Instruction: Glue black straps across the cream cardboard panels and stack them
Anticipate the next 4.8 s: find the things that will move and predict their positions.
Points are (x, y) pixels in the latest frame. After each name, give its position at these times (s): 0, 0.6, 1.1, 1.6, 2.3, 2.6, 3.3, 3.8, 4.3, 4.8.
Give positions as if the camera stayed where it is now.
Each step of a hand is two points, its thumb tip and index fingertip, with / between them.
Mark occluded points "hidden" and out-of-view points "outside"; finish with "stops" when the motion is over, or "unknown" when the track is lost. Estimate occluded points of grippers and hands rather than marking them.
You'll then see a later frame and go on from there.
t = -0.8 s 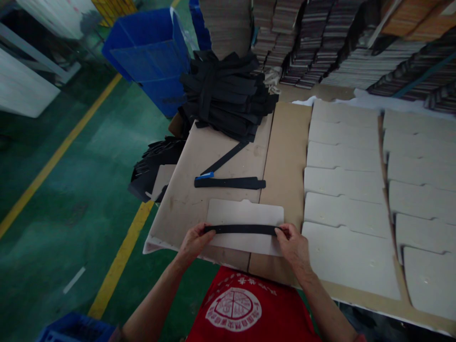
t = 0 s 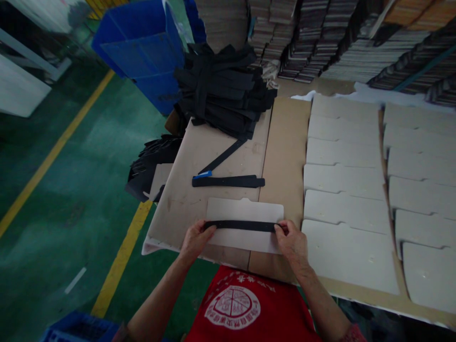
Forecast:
left hand: (217, 227)/(215, 225) (218, 224)/(215, 225) (218, 224)/(215, 225) (216, 229)/(216, 230) (214, 223)/(213, 227) (214, 223)/(213, 226) (215, 223)/(213, 223) (216, 223)/(218, 217) (231, 240)/(234, 223) (233, 240)/(234, 223)
right hand: (277, 225)/(277, 225) (278, 224)/(278, 224) (276, 226)/(277, 225) (276, 228)/(278, 225) (275, 228)/(277, 227) (275, 228)/(277, 226) (275, 229)/(277, 227) (275, 228)/(275, 225) (275, 241)/(268, 225) (274, 242)/(269, 225)

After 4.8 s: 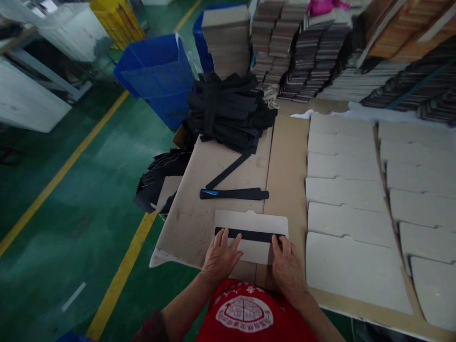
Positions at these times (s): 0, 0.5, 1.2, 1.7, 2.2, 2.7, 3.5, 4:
left hand: (239, 252)/(240, 235) (235, 259)/(234, 237) (267, 270)/(266, 244) (269, 270)/(266, 242) (270, 269)/(271, 246) (278, 271)/(274, 241) (277, 270)/(274, 241) (270, 274)/(271, 248)
right hand: (281, 254)/(274, 237) (293, 252)/(287, 241) (281, 256)/(273, 239) (281, 256)/(273, 239) (299, 253)/(294, 237) (276, 231)/(281, 235) (286, 238)/(279, 228) (281, 248)/(284, 233)

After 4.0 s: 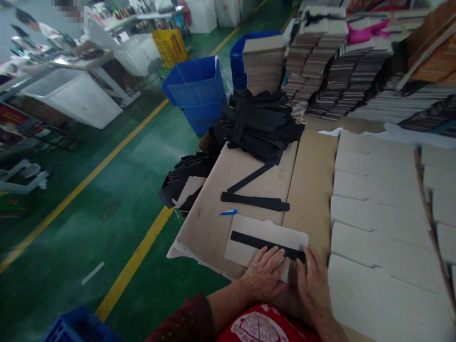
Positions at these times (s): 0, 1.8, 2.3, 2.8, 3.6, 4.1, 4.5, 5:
black strap: (267, 246) (236, 243) stops
cream cardboard panel: (266, 248) (234, 246) stops
bunch of black straps: (255, 201) (246, 201) (244, 176) (260, 204) (302, 272) (343, 323) outside outside
black strap: (251, 178) (251, 178) (251, 178) (252, 199) (270, 264) (304, 296) (332, 323) outside
left hand: (285, 287)/(287, 260) (227, 262)/(228, 268) unknown
right hand: (299, 262)/(302, 248) (258, 204)/(254, 201) (243, 181)/(244, 176) (247, 199)/(247, 191) (332, 341)/(303, 298) unknown

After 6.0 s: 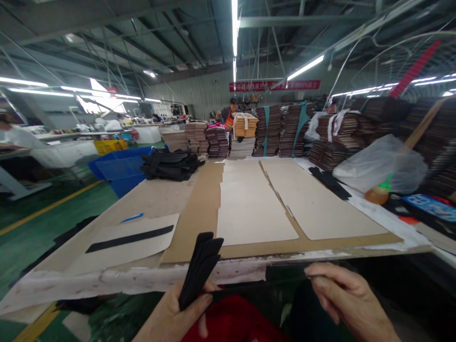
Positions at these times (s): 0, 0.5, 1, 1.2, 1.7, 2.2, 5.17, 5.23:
bunch of black straps: (194, 283) (184, 254) (201, 223) (215, 221) (218, 217) (218, 217) (216, 226) (215, 226)
black strap: (267, 273) (251, 258) (253, 227) (251, 220) (251, 218) (250, 217) (252, 220) (253, 223)
left hand: (215, 294)/(214, 294) (195, 262)/(200, 260) (220, 223)/(216, 225) (221, 219)/(220, 218) (222, 217)/(220, 218) (224, 217)/(220, 219) (222, 224)/(222, 223) (222, 224)/(222, 222)
right hand: (311, 275)/(304, 272) (303, 256)/(297, 260) (287, 219)/(286, 221) (280, 212)/(282, 215) (278, 210)/(282, 214) (276, 209)/(281, 213) unknown

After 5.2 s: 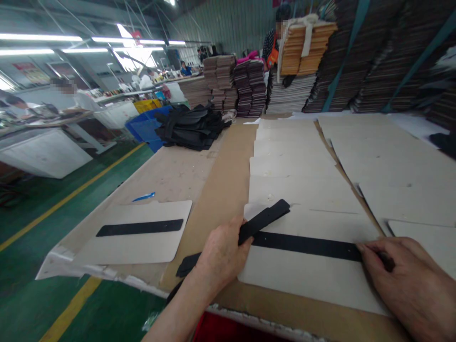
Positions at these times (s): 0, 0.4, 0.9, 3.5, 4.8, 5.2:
bunch of black straps: (237, 237) (239, 260) (240, 269) (135, 259) outside outside
black strap: (304, 244) (302, 243) (302, 243) (138, 224) stops
cream cardboard panel: (304, 193) (304, 193) (304, 193) (298, 197) (309, 292) (309, 292)
left hand: (248, 238)/(248, 232) (246, 257)/(264, 249) (249, 263)/(269, 241) (142, 269)/(166, 245) outside outside
right hand: (365, 247)/(369, 248) (378, 259)/(354, 245) (381, 279)/(347, 248) (352, 202)/(339, 199) outside/(325, 331) outside

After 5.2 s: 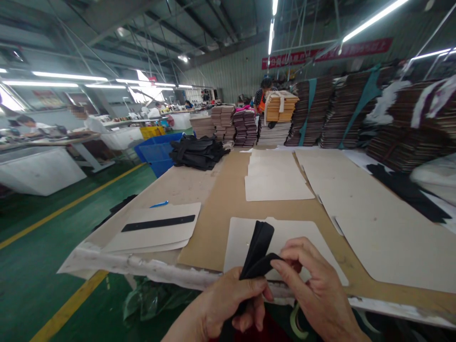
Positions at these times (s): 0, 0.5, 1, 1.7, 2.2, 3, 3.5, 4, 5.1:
bunch of black straps: (249, 271) (251, 268) (253, 267) (246, 265) (253, 271) (211, 240) (233, 238) (235, 236) (236, 232)
black strap: (255, 274) (259, 272) (262, 264) (260, 277) (257, 290) (274, 259) (275, 241) stops
left hand: (268, 279)/(272, 301) (265, 267)/(278, 282) (270, 261)/(279, 276) (265, 279)/(272, 279) (265, 276)/(278, 299) (231, 254)/(225, 254) (233, 240)/(235, 241) (236, 238)/(237, 237) (236, 237)/(239, 237)
right hand: (276, 260)/(277, 264) (288, 252)/(279, 247) (283, 254)/(288, 242) (303, 248)/(299, 247) (290, 262)/(284, 266) (329, 256)/(330, 251) (316, 238)/(317, 236) stops

